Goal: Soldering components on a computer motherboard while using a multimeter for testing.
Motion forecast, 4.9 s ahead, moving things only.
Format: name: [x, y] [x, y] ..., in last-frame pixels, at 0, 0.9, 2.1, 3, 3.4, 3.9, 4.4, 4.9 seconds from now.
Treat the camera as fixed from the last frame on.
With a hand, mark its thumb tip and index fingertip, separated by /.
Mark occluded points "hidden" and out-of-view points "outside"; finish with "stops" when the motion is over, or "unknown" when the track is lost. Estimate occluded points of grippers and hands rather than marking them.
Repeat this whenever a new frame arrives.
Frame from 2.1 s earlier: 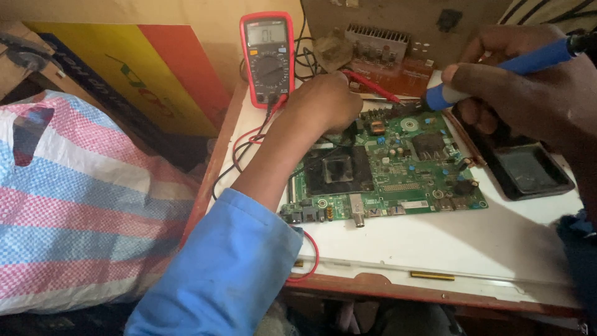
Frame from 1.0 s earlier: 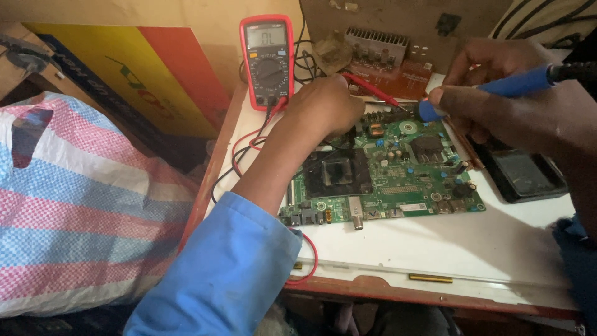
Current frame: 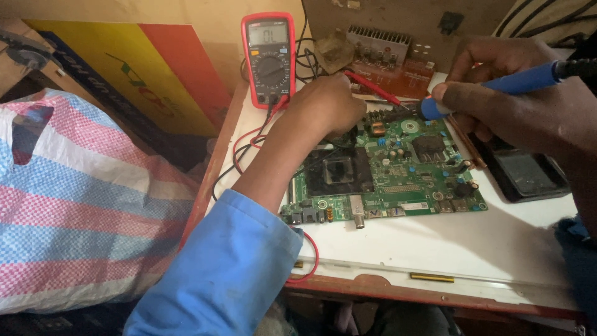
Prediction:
metal tweezers: [375, 101] [375, 101] [375, 101] [375, 101] [375, 101] [375, 101] [372, 81] [373, 88]
red multimeter probe: [375, 88] [375, 88] [375, 88] [375, 88] [385, 93] [387, 79] [388, 73] [385, 87]
tangle of solder wire: hidden hidden [336, 136] [304, 169] stops
left hand: [354, 107]/[347, 112] [356, 104]/[346, 111] [343, 112]/[328, 107] [353, 92]/[357, 100] [361, 98]/[362, 100] [347, 97]/[370, 72] [335, 87]/[353, 81] [339, 68]/[342, 69]

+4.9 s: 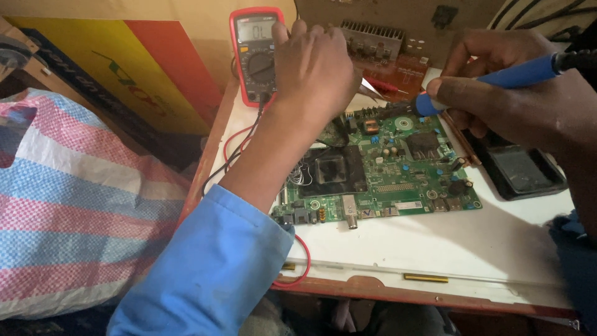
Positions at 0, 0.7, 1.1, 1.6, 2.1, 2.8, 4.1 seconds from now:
metal tweezers: [364, 84] [353, 91] [356, 95] [337, 67] [345, 76] [343, 90] [349, 95]
left hand: [330, 64]/[333, 65] [361, 71]/[318, 60] [351, 92]/[328, 83] [342, 71]/[315, 68] [327, 84]/[328, 94] [344, 98]/[321, 93] [351, 105]/[330, 102]

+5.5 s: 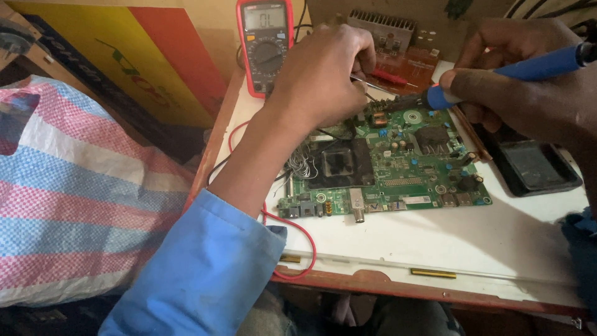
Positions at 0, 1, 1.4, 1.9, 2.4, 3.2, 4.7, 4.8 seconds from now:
metal tweezers: [362, 82] [361, 81] [359, 82] [359, 83] [357, 88] [356, 89] stops
left hand: [347, 93]/[364, 77] [361, 84]/[370, 66] [360, 90]/[367, 76] [342, 92]/[363, 83] [340, 90]/[359, 87] [337, 94]/[349, 90] [344, 98]/[345, 94] [349, 98]/[345, 93]

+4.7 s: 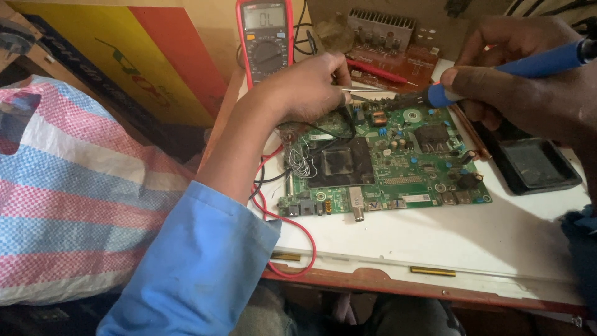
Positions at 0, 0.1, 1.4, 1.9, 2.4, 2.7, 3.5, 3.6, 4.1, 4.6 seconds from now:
left hand: [343, 97]/[344, 93] [348, 97]/[344, 92] [346, 96]/[344, 92] [346, 95]/[345, 91] [347, 96]/[344, 92] [343, 96]/[345, 92] [338, 94]/[344, 93] [341, 95]/[344, 92] [342, 106]/[337, 106] [345, 106]/[328, 110]
right hand: [437, 75]/[466, 88] [437, 76]/[464, 88] [454, 88]/[467, 86] [464, 95]/[462, 83] [455, 100]/[458, 88] [458, 97]/[462, 88] [453, 96]/[461, 89] stops

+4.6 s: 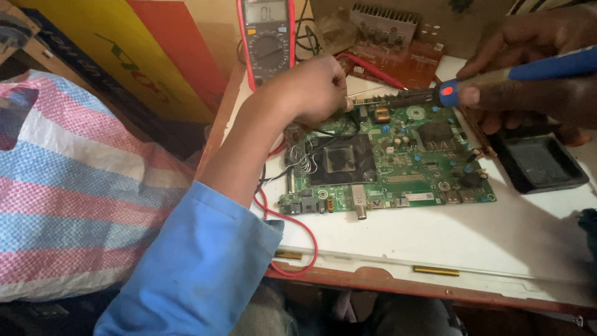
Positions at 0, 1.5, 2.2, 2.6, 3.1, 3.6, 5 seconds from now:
metal tweezers: [350, 96] [367, 96] stops
left hand: [347, 103]/[330, 107] [350, 88]/[344, 97] [344, 91]/[355, 88] [351, 84]/[357, 75] [351, 88]/[365, 84] [355, 82]/[356, 79] [350, 81]/[338, 103]
right hand: [455, 90]/[462, 82] [460, 95]/[465, 83] [462, 92]/[468, 83] [456, 98]/[462, 88] [456, 98]/[465, 87] [455, 103]/[470, 93] [452, 102]/[467, 89]

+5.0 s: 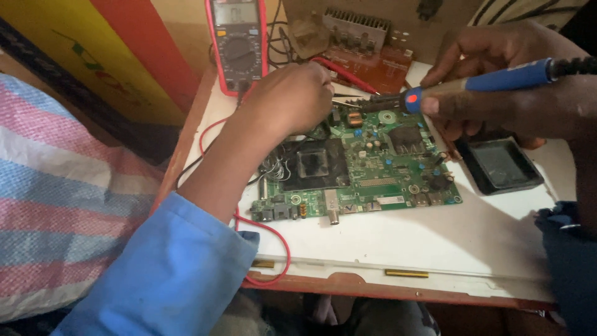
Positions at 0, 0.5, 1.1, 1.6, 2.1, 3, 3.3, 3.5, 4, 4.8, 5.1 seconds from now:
left hand: [322, 86]/[310, 108] [320, 89]/[315, 110] [325, 86]/[317, 105] [328, 86]/[324, 103] [324, 88]/[313, 106] [330, 88]/[314, 108] [329, 89]/[311, 104] [330, 92]/[316, 106] [330, 90]/[312, 105] stops

